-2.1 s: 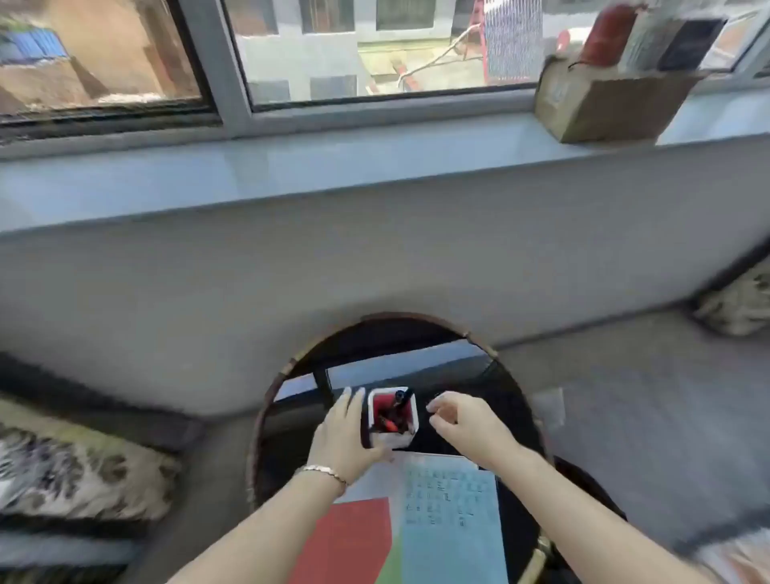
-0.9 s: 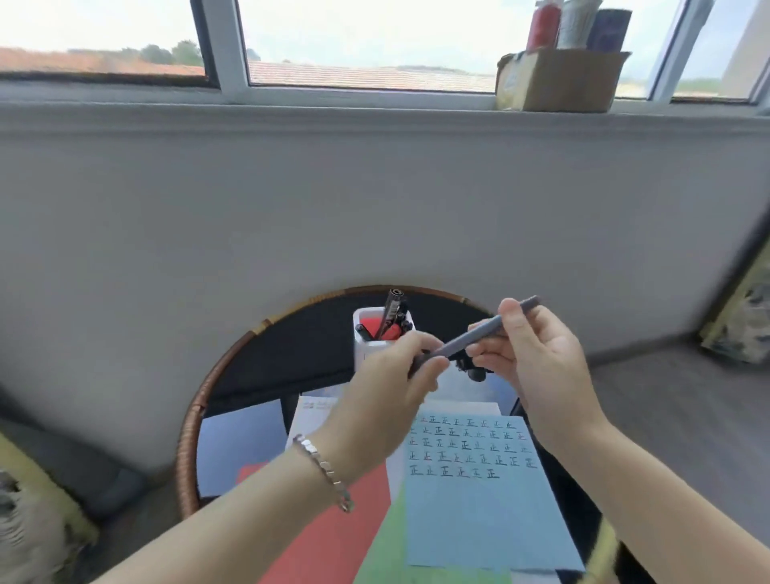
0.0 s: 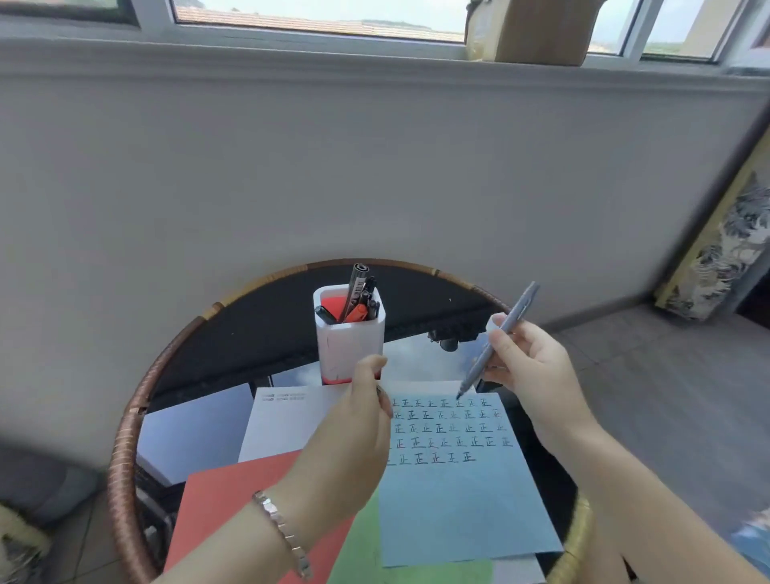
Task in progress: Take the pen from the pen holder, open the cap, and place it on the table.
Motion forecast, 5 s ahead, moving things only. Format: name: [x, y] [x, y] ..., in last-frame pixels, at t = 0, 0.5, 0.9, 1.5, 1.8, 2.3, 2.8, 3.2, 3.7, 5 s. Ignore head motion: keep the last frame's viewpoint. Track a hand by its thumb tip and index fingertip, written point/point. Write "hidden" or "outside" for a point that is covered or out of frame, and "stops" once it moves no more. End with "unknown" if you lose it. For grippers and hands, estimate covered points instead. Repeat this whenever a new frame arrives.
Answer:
gray pen: [499, 338] [551, 368] [546, 353] [512, 358] stops
gray pen cap: [380, 391] [534, 391] stops
thin black marker: hidden hidden hidden [368, 295] [356, 250] [384, 338] [418, 361] [429, 348] [499, 348] hidden
thin black marker cap: hidden hidden hidden hidden [392, 239] [351, 347] [386, 390] [368, 399] [418, 395] hidden
left hand: [363, 387]/[390, 366] [531, 382]/[525, 385] [518, 364]/[513, 356] [296, 358]/[314, 350] [345, 316]/[344, 270] [392, 346]/[390, 334] [394, 385]/[414, 373] [398, 384]/[405, 378] [434, 389]/[430, 392] [310, 372]/[317, 355]
right hand: [492, 328]/[481, 321] [546, 372]/[543, 385] [537, 357]/[534, 357] [366, 291]/[370, 295] [379, 239]/[378, 237] [409, 353]/[401, 367] [398, 376]/[396, 368] [422, 357]/[416, 343] [497, 362]/[497, 366] [370, 294]/[367, 295]

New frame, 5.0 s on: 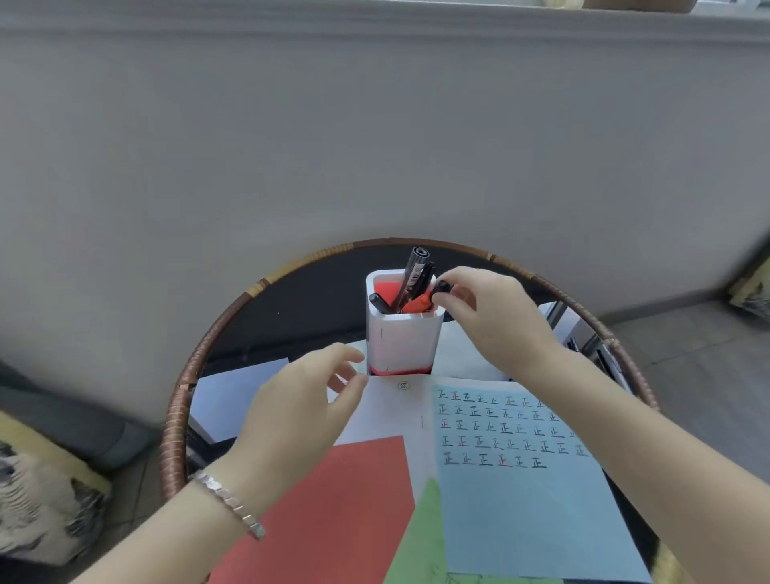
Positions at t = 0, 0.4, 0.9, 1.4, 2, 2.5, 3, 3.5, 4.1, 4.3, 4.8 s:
thin black marker: [439, 290] [462, 294] [490, 380] [506, 376] [534, 347] [545, 369] [554, 383] hidden hidden hidden [554, 364]
thin black marker cap: [442, 288] [482, 291] [439, 407] [472, 398] [421, 401] [505, 371] [537, 382] stops
red marker: [417, 303] [417, 303] [417, 303] [417, 303] [417, 303] [417, 303] [417, 303] [414, 304] [443, 329] [455, 342] [506, 378]
red marker cap: hidden hidden hidden hidden hidden hidden hidden [414, 304] [442, 328] [423, 354] [445, 400]
left hand: [366, 368]/[373, 349] [466, 307]/[470, 278] [462, 394]/[484, 385] [470, 399]/[463, 401] [422, 391]/[425, 380] [503, 362]/[493, 358] [514, 367]/[507, 354] [354, 367]/[365, 365] [460, 335]/[473, 328] [457, 347]/[459, 341] [459, 393]/[470, 392]
right hand: [434, 285]/[429, 284] [466, 294]/[452, 282] [480, 365]/[478, 378] [483, 369]/[473, 378] [519, 323]/[526, 318] [533, 356]/[531, 345] [538, 347]/[532, 329] [402, 301]/[402, 298] [435, 334]/[428, 314] [458, 353]/[462, 363] [472, 379]/[470, 379]

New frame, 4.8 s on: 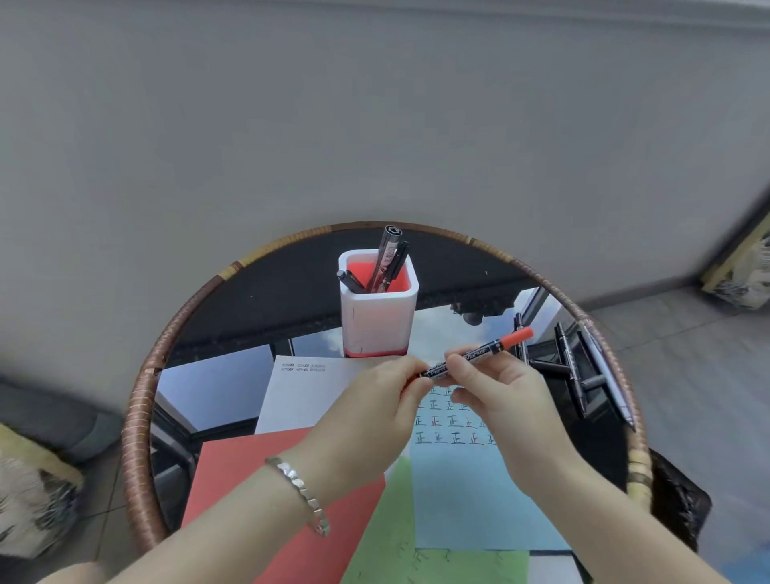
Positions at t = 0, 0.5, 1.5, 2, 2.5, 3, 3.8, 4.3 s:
red marker: [474, 354] [480, 376] [493, 346] [500, 346] stops
red marker cap: [415, 378] [399, 408] [463, 349] [479, 350] [481, 357] stops
black gel pen: [393, 266] [393, 266] [393, 266] [393, 266] [396, 263] [433, 251] [489, 359] [492, 350]
black gel pen cap: hidden hidden hidden hidden [405, 250] [467, 239] [425, 393] [432, 391]
left hand: [430, 371]/[441, 370] [440, 394]/[449, 408] [464, 339]/[452, 340] [467, 342]/[456, 328] [334, 341]/[349, 332] [420, 317]/[417, 268] [438, 388]/[452, 392] [460, 379]/[464, 398]
right hand: [442, 357]/[440, 357] [447, 388]/[445, 384] [488, 336]/[475, 333] [491, 336]/[476, 328] [393, 248]/[394, 238] [458, 237]/[448, 211] [464, 359]/[458, 364] [461, 359]/[459, 355]

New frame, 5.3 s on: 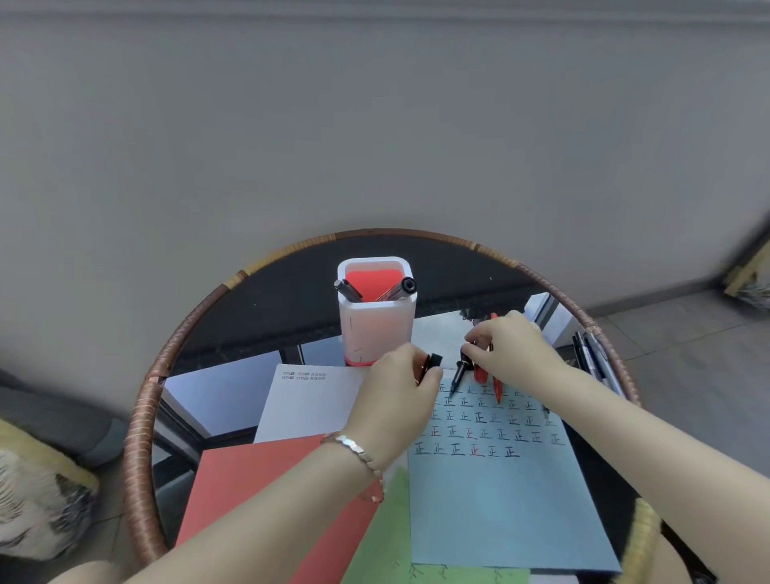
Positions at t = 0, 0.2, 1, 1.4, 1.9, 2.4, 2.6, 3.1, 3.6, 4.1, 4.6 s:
black gel pen cap: [431, 364] [435, 358] [468, 366] stops
thick whiteboard marker: [399, 290] [399, 290] [399, 288] [408, 237] [480, 334] [488, 351] [486, 356] [454, 334] [451, 340] stops
thick black marker cap: hidden hidden hidden [352, 253] [431, 368] [435, 383] [425, 395] [350, 383] [418, 369] [424, 381] [424, 381]
thin black marker: [349, 290] [349, 290] [349, 290] [349, 290] [349, 290] [349, 290] [349, 290] [349, 290] [349, 290] [348, 271] [347, 244]
left hand: [438, 356]/[435, 358] [443, 347]/[437, 340] [394, 354]/[405, 346] [359, 327]/[357, 273] [452, 367]/[462, 370] [454, 386]/[453, 397] [461, 399]/[453, 398] [356, 375]/[354, 355] [423, 360]/[413, 349] [368, 290]/[363, 252] [332, 233]/[335, 229]
right hand: [463, 337]/[463, 335] [470, 339]/[459, 343] [391, 286]/[398, 257] [455, 211]/[446, 210] [443, 319]/[458, 358] [444, 335]/[444, 385] [450, 347]/[443, 386] [433, 301]/[442, 305] [443, 335]/[436, 328] [454, 347]/[441, 333] [439, 347]/[426, 337]

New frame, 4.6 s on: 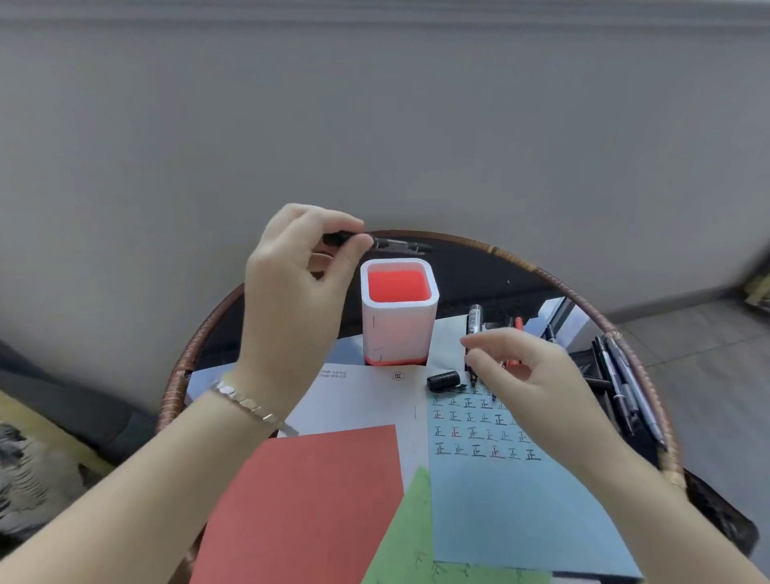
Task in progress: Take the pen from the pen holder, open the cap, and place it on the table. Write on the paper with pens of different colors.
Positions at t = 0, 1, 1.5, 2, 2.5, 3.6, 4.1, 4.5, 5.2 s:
thin black marker: [379, 243] [517, 442] [586, 443] [643, 453] [659, 438] [645, 445] [648, 445] [654, 447] [647, 450]
thin black marker cap: [344, 238] [456, 465] [354, 392] [337, 409] stops
left hand: [365, 233]/[368, 229] [470, 471]/[462, 509] [352, 388]/[356, 392] [470, 467]/[468, 441] [563, 520]/[565, 484] [562, 520]/[564, 477] stops
right hand: [465, 347]/[452, 337] [458, 413]/[482, 464] [558, 404]/[554, 448] [610, 411]/[570, 416] [606, 390]/[592, 427] [570, 417]/[584, 456] [572, 419]/[585, 456] [574, 428]/[593, 460] [567, 429]/[586, 464]

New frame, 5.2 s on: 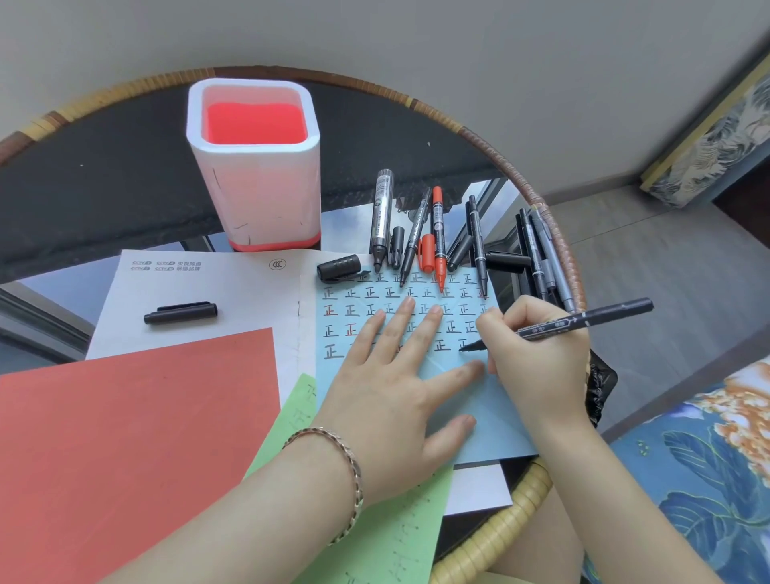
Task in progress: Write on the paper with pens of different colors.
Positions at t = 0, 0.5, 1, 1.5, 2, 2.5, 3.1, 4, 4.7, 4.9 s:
thick whiteboard marker: [381, 219] [381, 219] [381, 219] [381, 219] [376, 198] [633, 295] [586, 321] [580, 324] [587, 324] [598, 330]
thin black marker: [558, 326] [583, 327] [421, 287] [206, 275] [157, 287] stops
left hand: [467, 411]/[471, 366] [468, 413]/[472, 369] [433, 306]/[435, 282] [132, 281]/[152, 272] [202, 311]/[236, 299] [471, 418]/[469, 365] [483, 435]/[484, 373] [484, 431]/[486, 367] [488, 428]/[497, 360] [492, 430]/[510, 345]
right hand: [483, 313]/[500, 349] [501, 278]/[514, 324] [421, 288]/[409, 225] [406, 216]/[385, 199] [364, 191]/[370, 208] [591, 254]/[579, 295] [517, 300]/[532, 333] [512, 311]/[537, 342] [520, 312]/[543, 342] [530, 318]/[555, 349]

